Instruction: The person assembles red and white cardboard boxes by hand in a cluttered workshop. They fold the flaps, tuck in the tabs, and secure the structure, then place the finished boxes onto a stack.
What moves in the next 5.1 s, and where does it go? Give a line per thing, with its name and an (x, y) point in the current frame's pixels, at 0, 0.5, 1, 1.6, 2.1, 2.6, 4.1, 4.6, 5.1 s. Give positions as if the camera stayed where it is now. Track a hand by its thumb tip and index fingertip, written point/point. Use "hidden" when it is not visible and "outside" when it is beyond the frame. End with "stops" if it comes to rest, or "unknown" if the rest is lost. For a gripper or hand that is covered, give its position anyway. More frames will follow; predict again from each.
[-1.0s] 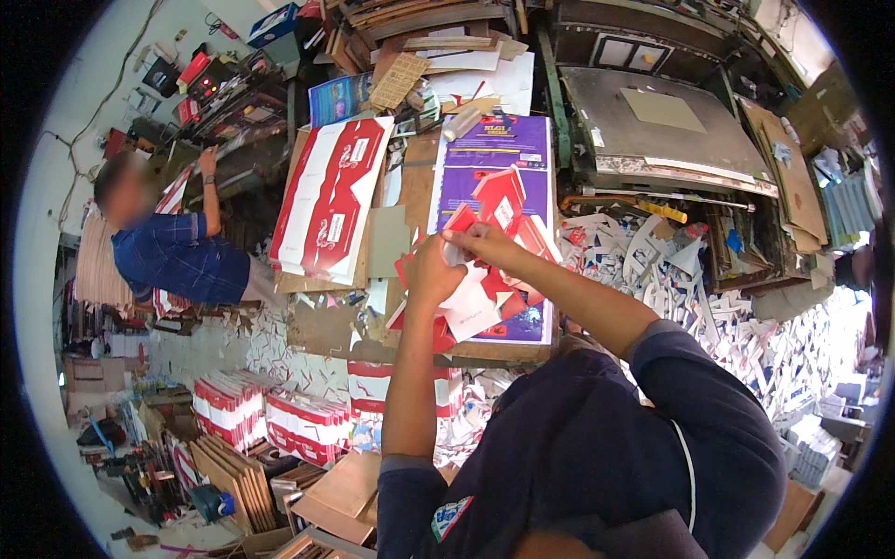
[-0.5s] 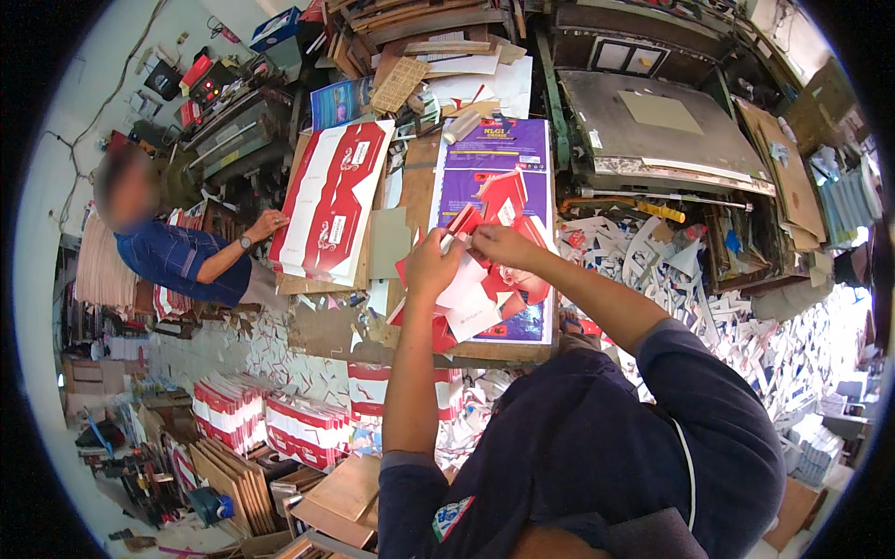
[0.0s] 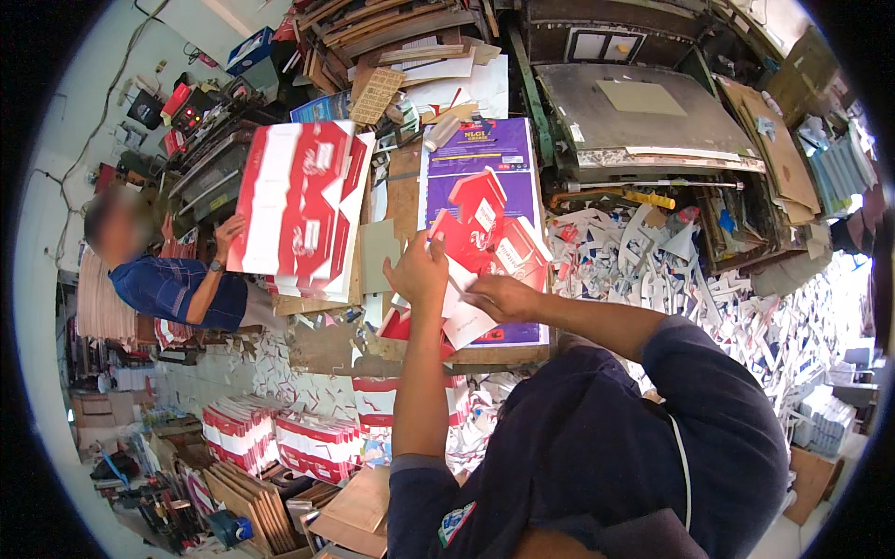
stack of red and white box blanks: (468, 266) (470, 273) (475, 287) (479, 285) (478, 286) (455, 290) (475, 289) (475, 291) (473, 282)
left hand: (442, 236)/(428, 235) (458, 252)/(444, 248) (382, 260)/(353, 251) (443, 320)/(424, 328) (430, 321)/(428, 333) (432, 358)/(397, 365) (466, 339)/(465, 350) (461, 341)/(464, 350) (525, 291)/(494, 281)
right hand: (476, 299)/(472, 291) (571, 253)/(587, 208) (529, 235)/(537, 225) (533, 239)/(545, 230) (523, 250)/(524, 239) (510, 225)/(493, 208) (505, 232)/(509, 216) (515, 271)/(515, 280) (511, 271)/(513, 279)

